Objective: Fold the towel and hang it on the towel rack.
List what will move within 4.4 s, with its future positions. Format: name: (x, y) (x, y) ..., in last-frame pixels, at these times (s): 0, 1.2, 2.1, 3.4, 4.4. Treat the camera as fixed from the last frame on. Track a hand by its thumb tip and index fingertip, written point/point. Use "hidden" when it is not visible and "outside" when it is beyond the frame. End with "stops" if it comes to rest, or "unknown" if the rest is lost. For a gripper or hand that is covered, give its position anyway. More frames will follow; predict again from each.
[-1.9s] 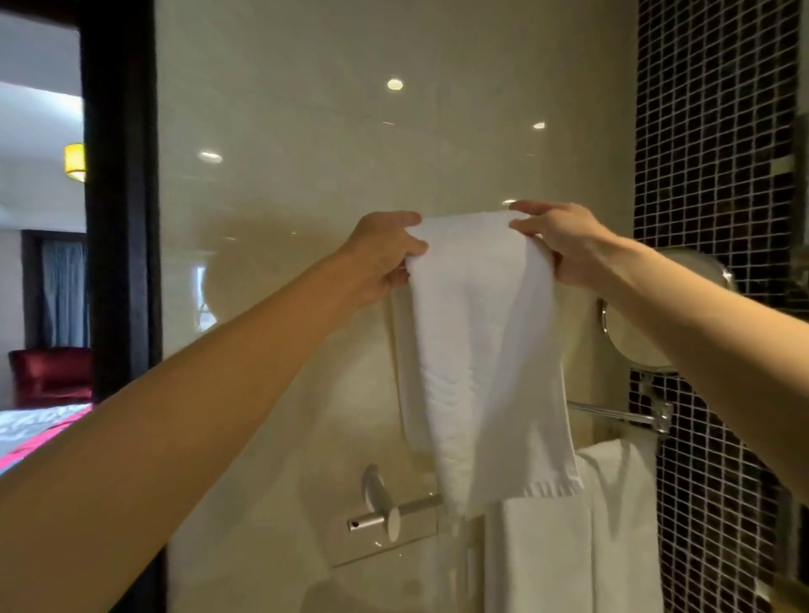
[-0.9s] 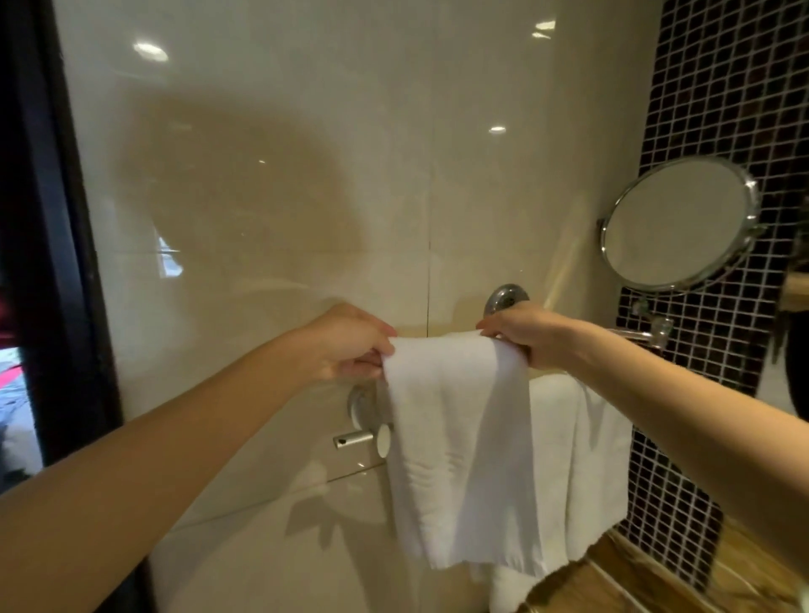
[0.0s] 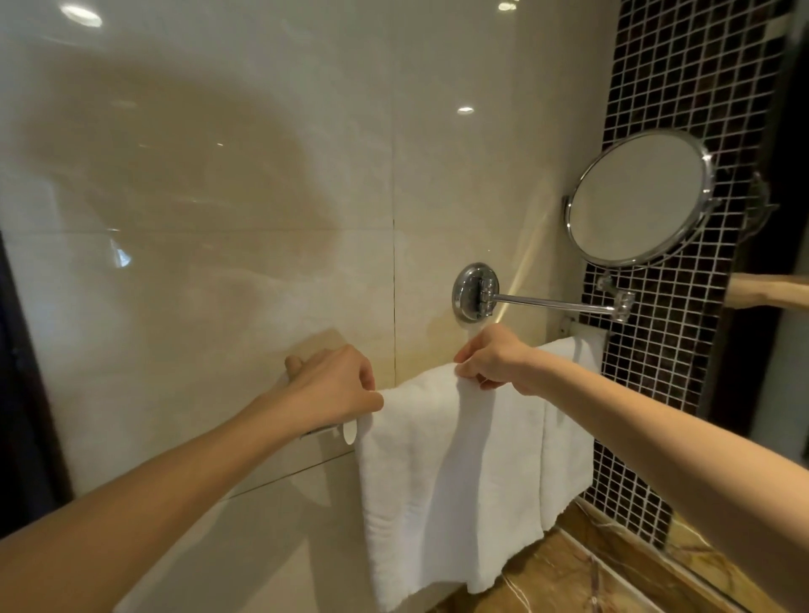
white folded hand towel: (427, 480) (427, 487) (406, 513) (416, 489) (411, 479)
left hand: (377, 390)/(372, 390) (414, 403)/(407, 384) (366, 422)/(364, 415) (409, 595)/(381, 577) (485, 582)/(468, 581)
right hand: (460, 371)/(457, 366) (460, 385)/(460, 384) (383, 388)/(376, 369) (378, 397)/(396, 414) (396, 397)/(400, 389)

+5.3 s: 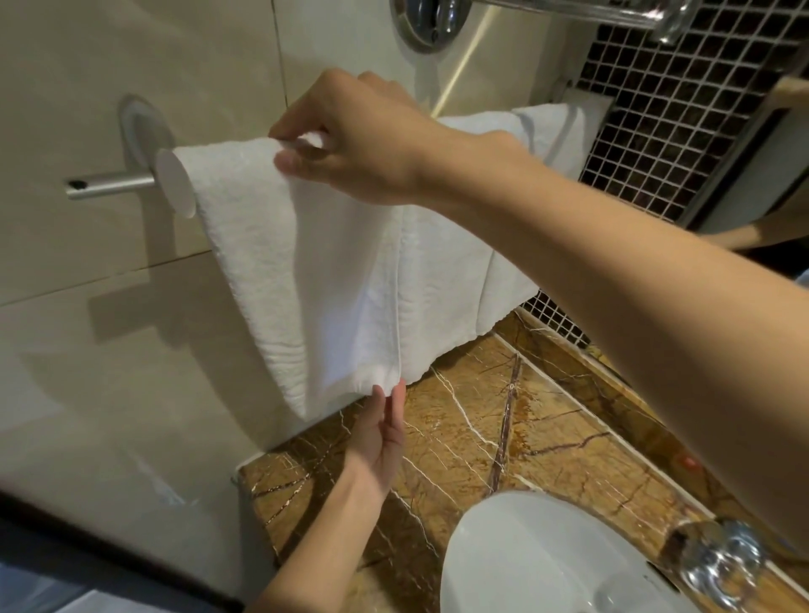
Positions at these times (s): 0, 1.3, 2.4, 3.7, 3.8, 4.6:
left hand: (382, 390)/(396, 386) (365, 354)/(374, 344) (382, 397)/(389, 395) (403, 390)/(405, 388) (398, 387)/(400, 385) (407, 383)/(396, 376)
right hand: (272, 147)/(281, 157) (275, 145)/(290, 156) (273, 140)/(273, 134) (355, 113)/(349, 138) (352, 109)/(344, 134) (340, 108)/(338, 127)

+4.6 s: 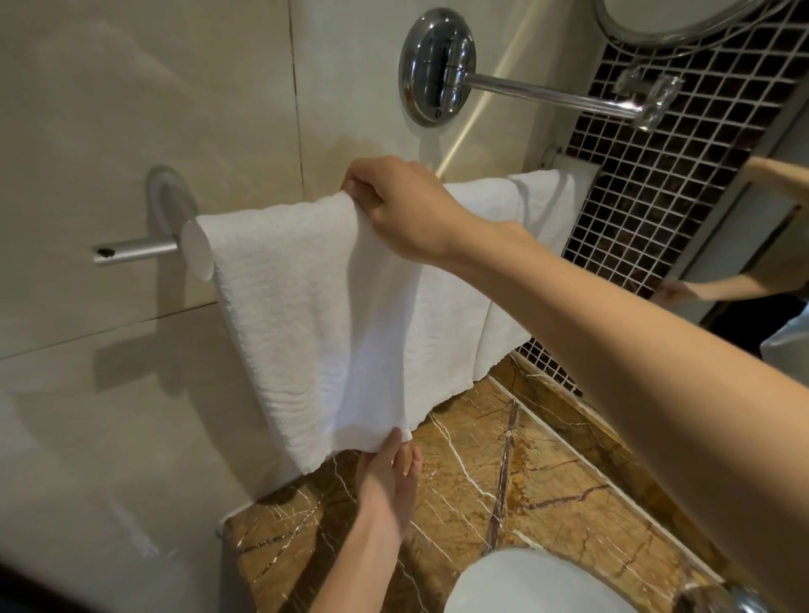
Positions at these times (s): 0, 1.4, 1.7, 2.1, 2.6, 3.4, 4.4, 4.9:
white folded hand towel: (324, 329) (332, 331) (334, 324) (336, 325) (342, 333) (337, 330) (341, 332) (334, 328)
left hand: (405, 433)/(393, 425) (281, 474)/(298, 470) (302, 470)/(297, 467) (305, 474)/(306, 464) (312, 475)/(311, 476) (320, 480)/(293, 452) (306, 469)/(312, 465) (303, 465)/(304, 464)
right hand: (351, 177)/(348, 192) (221, 229)/(244, 214) (218, 202)/(275, 238) (219, 202)/(275, 237) (222, 203)/(256, 236) (232, 212)/(250, 214) (232, 201)/(285, 237) (228, 205)/(282, 233)

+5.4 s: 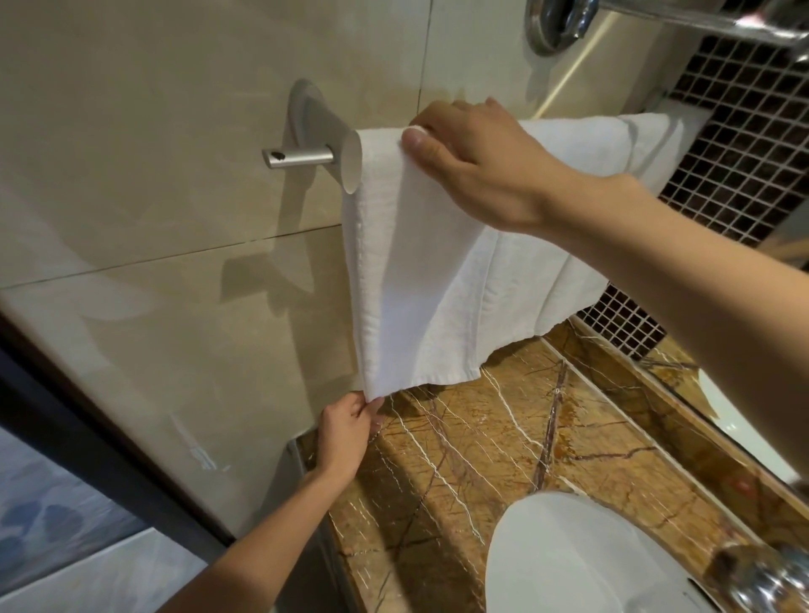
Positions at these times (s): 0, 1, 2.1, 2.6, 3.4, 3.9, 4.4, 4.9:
white folded hand towel: (418, 272) (422, 276) (436, 272) (436, 268) (448, 243) (448, 243) (421, 249) (426, 280)
left hand: (380, 402)/(382, 405) (375, 396)/(362, 392) (520, 97)/(511, 92) (525, 146)/(498, 131) (620, 134)/(616, 132) (603, 145)/(592, 124) (529, 147)/(513, 125) (453, 169)/(410, 141)
right hand: (409, 127)/(422, 150) (483, 127)/(483, 125) (525, 131)/(497, 107) (569, 135)/(546, 120) (665, 153)/(638, 117) (657, 147)/(635, 91) (585, 159)/(544, 113) (495, 165)/(471, 112)

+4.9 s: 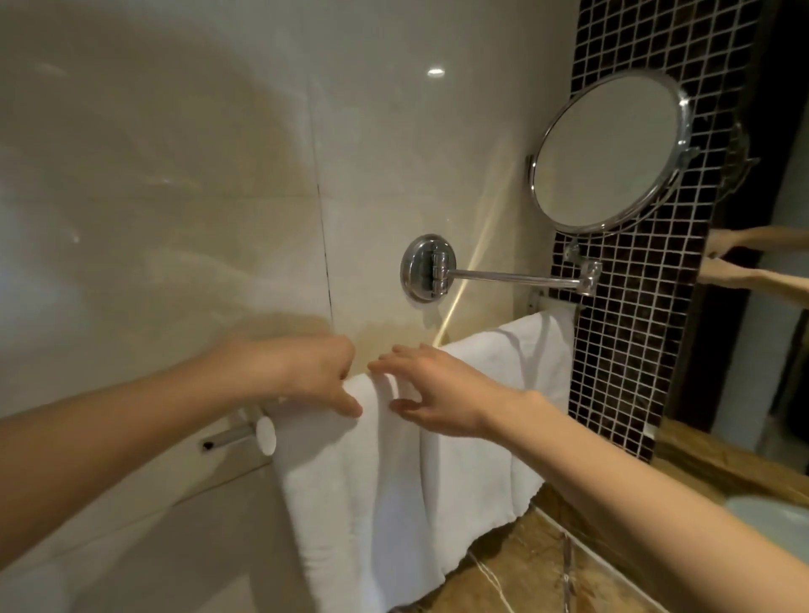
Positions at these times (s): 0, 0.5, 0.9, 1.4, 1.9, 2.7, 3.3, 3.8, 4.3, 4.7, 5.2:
white folded hand towel: (360, 499) (357, 498) (359, 497) (369, 461) (369, 461) (369, 461) (369, 461) (369, 461) (355, 491) (357, 501) (361, 498)
left hand: (360, 408)/(326, 391) (343, 409)/(316, 406) (340, 411)/(308, 402) (444, 364)/(424, 366) (501, 343)/(492, 341) (514, 338)/(497, 329) (510, 347)/(486, 338) (450, 367)/(420, 349) (405, 385)/(365, 363) (345, 415)/(314, 392) (325, 424)/(310, 411)
right hand: (391, 400)/(369, 364) (369, 377)/(360, 382) (388, 362)/(372, 358) (482, 361)/(461, 345) (551, 342)/(524, 313) (571, 329)/(549, 315) (569, 344)/(529, 316) (462, 363)/(443, 334) (440, 370)/(421, 343) (374, 396)/(375, 404) (360, 402)/(352, 394)

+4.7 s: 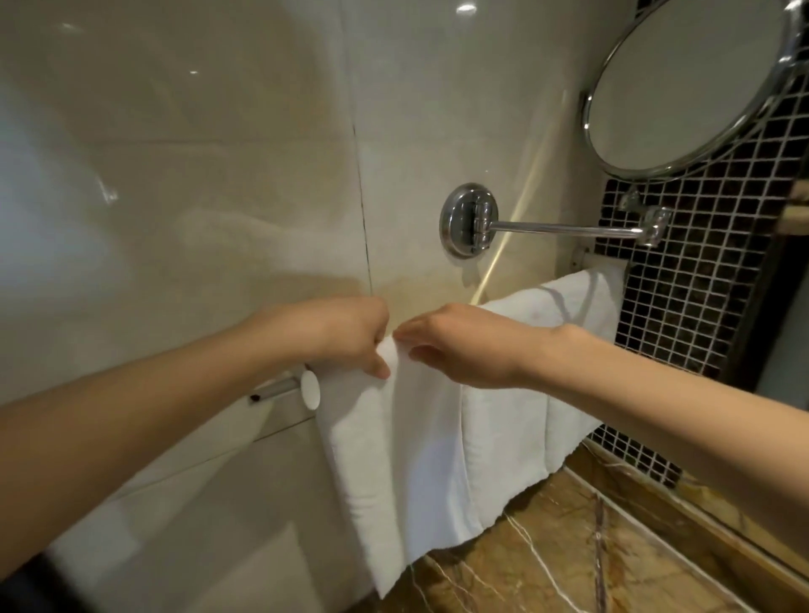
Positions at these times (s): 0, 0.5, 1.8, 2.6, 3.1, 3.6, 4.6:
white folded hand towel: (398, 455) (401, 452) (407, 440) (412, 445) (409, 439) (399, 434) (399, 440)
left hand: (387, 371)/(356, 347) (368, 379)/(353, 366) (389, 576)/(384, 565) (378, 602)/(378, 587) (381, 586)/(376, 582) (371, 568)/(364, 566) (372, 579)/(349, 567)
right hand: (416, 352)/(418, 360) (402, 359)/(392, 351) (386, 368)/(343, 336) (388, 373)/(343, 339) (383, 381)/(344, 340) (389, 381)/(351, 346) (379, 400)/(352, 343)

